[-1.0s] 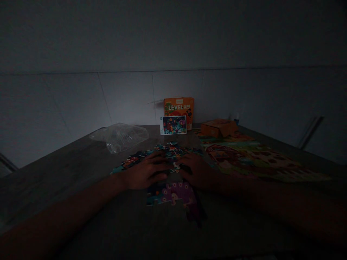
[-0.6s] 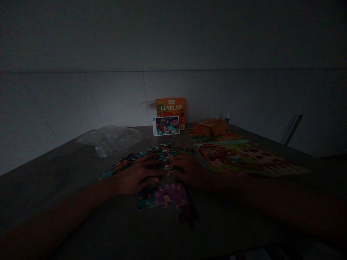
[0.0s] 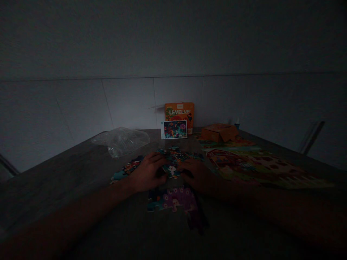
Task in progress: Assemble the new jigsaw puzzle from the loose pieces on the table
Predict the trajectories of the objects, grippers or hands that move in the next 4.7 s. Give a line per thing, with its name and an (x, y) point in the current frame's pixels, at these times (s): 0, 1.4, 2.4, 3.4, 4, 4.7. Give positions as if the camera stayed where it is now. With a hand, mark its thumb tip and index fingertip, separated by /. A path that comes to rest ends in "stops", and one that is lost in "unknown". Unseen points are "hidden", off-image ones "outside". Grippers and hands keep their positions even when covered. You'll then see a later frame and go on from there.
dark teal patterned puzzle piece: (172, 171) (169, 171) (172, 174) (170, 175) (144, 154) hidden
left hand: (165, 175)/(171, 164) (166, 178)/(169, 166) (169, 182)/(168, 174) (166, 184)/(165, 171) (143, 153)/(143, 152) (161, 169)/(161, 167)
right hand: (184, 175)/(177, 172) (186, 176)/(177, 172) (183, 178)/(177, 180) (182, 176)/(179, 179) stops

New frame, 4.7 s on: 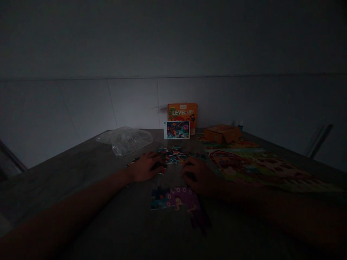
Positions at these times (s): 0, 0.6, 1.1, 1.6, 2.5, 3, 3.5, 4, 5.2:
blue and purple puzzle piece: hidden hidden hidden hidden hidden (154, 163) (162, 166) (168, 172) (173, 168)
left hand: (164, 169)/(164, 167) (158, 174)/(161, 161) (150, 171)/(154, 162) (153, 170)/(155, 159) (151, 169)/(156, 160) (154, 172)/(156, 161) (162, 160)/(162, 158) (163, 174)/(178, 164) (166, 169)/(170, 163)
right hand: (186, 177)/(182, 177) (189, 173)/(185, 168) (187, 173)/(187, 167) (187, 173)/(185, 166) (187, 173)/(186, 165) (187, 173)/(186, 166) (187, 173)/(186, 166) (184, 182)/(171, 171) (187, 176)/(178, 168)

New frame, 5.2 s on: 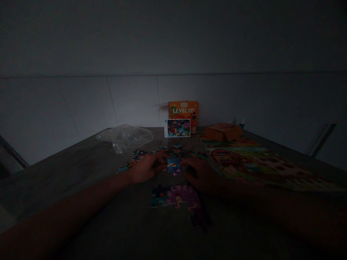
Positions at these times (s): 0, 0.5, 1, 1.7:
blue and purple puzzle piece: (173, 166) (174, 178) stops
left hand: (166, 167)/(170, 161) (169, 175)/(168, 171) (166, 181)/(176, 181) (163, 184)/(178, 192)
right hand: (187, 174)/(179, 166) (185, 179)/(178, 176) (183, 179)/(178, 179) (186, 173)/(179, 171)

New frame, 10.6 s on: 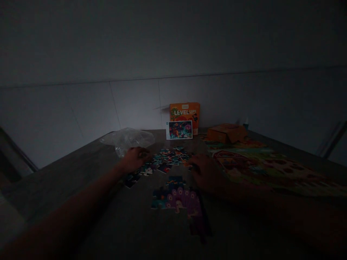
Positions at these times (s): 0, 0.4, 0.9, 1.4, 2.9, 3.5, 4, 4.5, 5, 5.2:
left hand: (152, 155)/(151, 154) (159, 173)/(162, 160) (164, 178)/(167, 167) (166, 178)/(174, 171) (166, 165)/(167, 159) (162, 165)/(170, 153) unknown
right hand: (195, 170)/(187, 166) (190, 171)/(186, 174) (191, 172)/(186, 175) (192, 172)/(187, 175) (173, 155)/(180, 150) (177, 151)/(177, 151) (181, 156)/(179, 153) (172, 163)/(171, 154) stops

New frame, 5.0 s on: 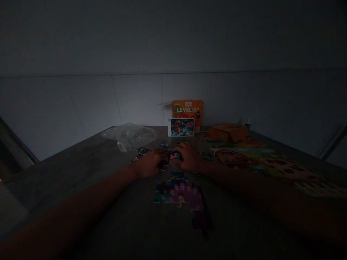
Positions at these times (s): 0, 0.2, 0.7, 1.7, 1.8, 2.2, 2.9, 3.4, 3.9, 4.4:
turquoise and pink puzzle piece: hidden hidden (169, 152) (169, 155) (169, 156) (172, 158) (186, 174) (181, 182) (181, 179) (181, 193)
left hand: (160, 164)/(170, 164) (165, 161)/(168, 156) (163, 157)/(167, 149) (167, 152)/(171, 152) (167, 154)/(172, 154) (166, 157)/(171, 155) (182, 172)/(183, 170) (177, 180)/(181, 178) (176, 178)/(182, 170) (177, 186)/(180, 191)
right hand: (173, 161)/(173, 151) (173, 161)/(171, 152) (171, 159)/(172, 151) (170, 159)/(170, 155) (171, 157)/(172, 157) (172, 155)/(177, 160) (185, 187)/(190, 191) (189, 180)/(191, 186) (186, 183)/(190, 188) (187, 183)/(190, 188)

